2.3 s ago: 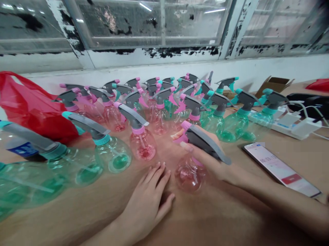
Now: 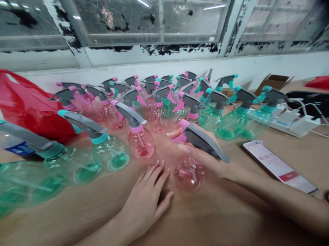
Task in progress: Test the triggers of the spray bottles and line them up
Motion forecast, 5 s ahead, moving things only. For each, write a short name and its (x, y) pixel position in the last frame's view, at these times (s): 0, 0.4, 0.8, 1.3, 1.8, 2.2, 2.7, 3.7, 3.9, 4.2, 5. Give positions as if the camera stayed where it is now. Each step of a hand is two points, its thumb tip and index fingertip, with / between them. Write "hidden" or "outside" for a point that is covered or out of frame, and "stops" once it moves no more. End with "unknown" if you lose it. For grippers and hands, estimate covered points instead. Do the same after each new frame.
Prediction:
right hand: (180, 148)/(188, 146) (182, 150)/(194, 152) (179, 150)/(189, 148) (179, 151)/(186, 148) (180, 146)/(193, 150) (179, 146)/(190, 148) (180, 146)/(185, 146) (181, 145)/(195, 150) (181, 145)/(191, 148) (180, 145)/(181, 145) (187, 176)/(193, 152)

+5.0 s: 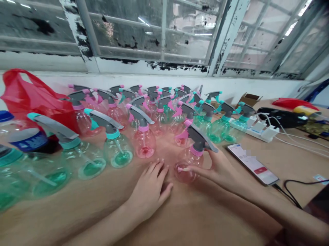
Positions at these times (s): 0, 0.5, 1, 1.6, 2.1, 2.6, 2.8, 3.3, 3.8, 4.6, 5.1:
pink spray bottle: (191, 159) (170, 134) (166, 129) stops
pink spray bottle: (185, 127) (185, 127) (185, 127) (185, 126) (193, 150) (186, 181) (183, 182) (183, 161) (186, 156) stops
left hand: (169, 184)/(168, 168) (166, 183)/(166, 171) (165, 182)/(166, 170) (165, 181)/(166, 168) (169, 182)/(168, 160) (189, 212)/(178, 169) (191, 219)/(185, 174) (174, 200)/(168, 166) (171, 195)/(167, 167) (169, 189)/(168, 168) (169, 188)/(168, 168)
right hand: (186, 166)/(190, 148) (167, 140)/(173, 128) (168, 137)/(172, 124) (182, 130)/(187, 118) (186, 153)/(192, 139) (176, 196)/(185, 171) (174, 183)/(172, 160) (175, 147)/(184, 146) (176, 144)/(187, 145) (177, 149)/(184, 148) (179, 145)/(190, 149)

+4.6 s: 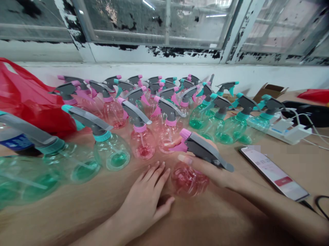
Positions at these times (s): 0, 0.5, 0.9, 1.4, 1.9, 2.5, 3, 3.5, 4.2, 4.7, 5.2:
right hand: (179, 159)/(189, 158) (182, 155)/(198, 160) (180, 158)/(190, 157) (180, 158)/(181, 154) (181, 159)/(195, 159) (180, 158)/(191, 158) (180, 159)/(188, 156) (180, 156)/(196, 158) (180, 157)/(185, 154) stops

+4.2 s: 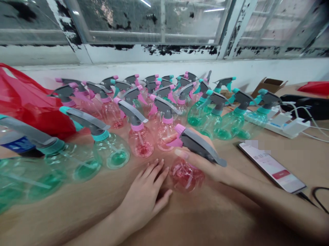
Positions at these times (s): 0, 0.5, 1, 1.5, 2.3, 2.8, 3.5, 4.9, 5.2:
pink spray bottle: (189, 165) (189, 164) (190, 163) (190, 164) (196, 156) (194, 126) (191, 119) stops
green spray bottle: (212, 119) (212, 119) (212, 119) (212, 119) (212, 119) (212, 119) (212, 119) (215, 221) hidden
left hand: (168, 190)/(168, 173) (168, 190)/(169, 173) (168, 190)/(169, 171) (168, 190)/(168, 171) (167, 187)/(168, 169) (168, 186)/(168, 168) (166, 185)/(167, 167) (182, 210)/(181, 173) (181, 216)/(178, 178)
right hand: (175, 153)/(180, 150) (175, 152)/(182, 150) (176, 154)/(181, 148) (175, 155)/(180, 149) (187, 164)/(192, 144) (186, 125)/(194, 121) (204, 121)/(209, 115) (184, 229)/(183, 168) (157, 214)/(165, 179)

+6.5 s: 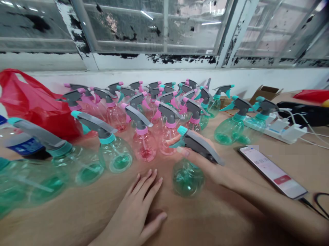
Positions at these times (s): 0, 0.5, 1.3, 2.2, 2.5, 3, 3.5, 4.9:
green spray bottle: (190, 168) (193, 168) (192, 166) (194, 164) (195, 164) (195, 163) stops
right hand: (178, 152)/(178, 151) (178, 152)/(184, 153) (178, 152)/(179, 151) (182, 151)/(177, 149) (181, 150)/(180, 152) (181, 150)/(187, 151) (182, 151)/(182, 142) (183, 152)/(185, 150)

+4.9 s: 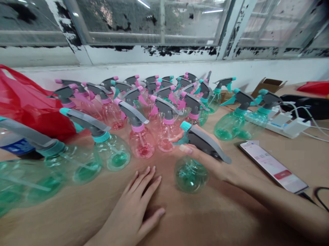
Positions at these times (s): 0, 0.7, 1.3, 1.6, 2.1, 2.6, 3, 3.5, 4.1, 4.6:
green spray bottle: (193, 164) (193, 163) (193, 163) (193, 163) (194, 164) (194, 167) (200, 169) (221, 130) (212, 118) (217, 115)
left hand: (160, 207)/(162, 179) (160, 206)/(162, 178) (160, 206)/(163, 178) (159, 206)/(163, 178) (160, 207)/(162, 179) (160, 207)/(162, 180) (160, 205)/(161, 180) (157, 202)/(160, 176) (188, 185)/(195, 169) (205, 179)/(214, 165)
right hand: (180, 150)/(182, 147) (179, 149)/(182, 149) (179, 148)/(179, 146) (181, 146)/(187, 150) (183, 156)/(174, 135) (181, 167)/(179, 146) (192, 183)/(194, 161) (214, 135)/(220, 126) (206, 119)/(212, 110) (242, 115)/(239, 118)

